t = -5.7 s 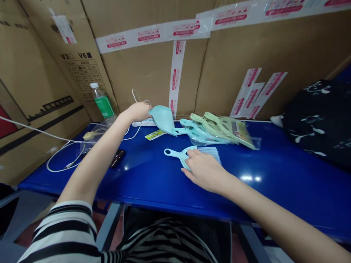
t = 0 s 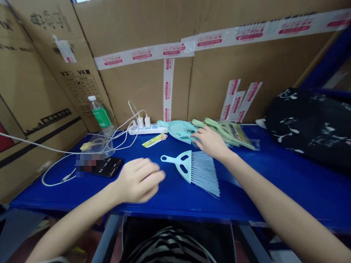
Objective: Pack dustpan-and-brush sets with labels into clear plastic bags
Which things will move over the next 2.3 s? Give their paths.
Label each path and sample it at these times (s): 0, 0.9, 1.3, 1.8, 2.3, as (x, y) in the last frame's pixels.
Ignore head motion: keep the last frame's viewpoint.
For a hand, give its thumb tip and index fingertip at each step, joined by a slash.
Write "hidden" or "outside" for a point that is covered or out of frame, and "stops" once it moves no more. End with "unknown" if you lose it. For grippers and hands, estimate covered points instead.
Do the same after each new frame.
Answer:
light blue hand brush: (193, 167) (193, 167) (193, 167) (193, 167) (202, 177)
green dustpan-and-brush set: (228, 131) (226, 130) (224, 127) (174, 152) (166, 158)
clear plastic bag: (236, 134) (238, 135) (235, 134) (178, 156) (168, 161)
yellow label card: (239, 133) hidden hidden (181, 147) (174, 155)
left hand: (158, 177)/(162, 173) (183, 144)/(185, 145) (160, 150)/(162, 150) (160, 164)/(163, 148) (144, 157)/(155, 146)
right hand: (194, 140)/(190, 138) (219, 130)/(222, 132) (224, 126)/(220, 124) (166, 167)/(166, 168) (190, 163)/(182, 158)

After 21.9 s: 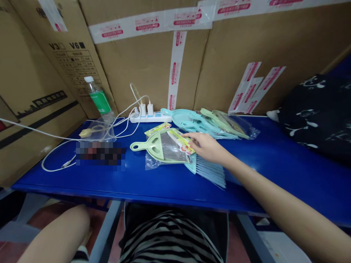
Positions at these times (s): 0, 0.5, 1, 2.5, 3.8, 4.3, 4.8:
green dustpan-and-brush set: (163, 148) (163, 148) (163, 148) (162, 146) (178, 142) (176, 146) (175, 147)
clear plastic bag: (167, 151) (167, 151) (167, 151) (162, 150) (92, 105) (104, 127) hidden
yellow label card: (181, 141) (181, 141) (181, 142) hidden (153, 132) stops
right hand: (190, 141)/(178, 137) (190, 142)/(178, 137) (190, 143)/(178, 138) (178, 134)/(174, 134) (186, 136)/(185, 133) (183, 140)/(182, 136) (183, 141)/(180, 137)

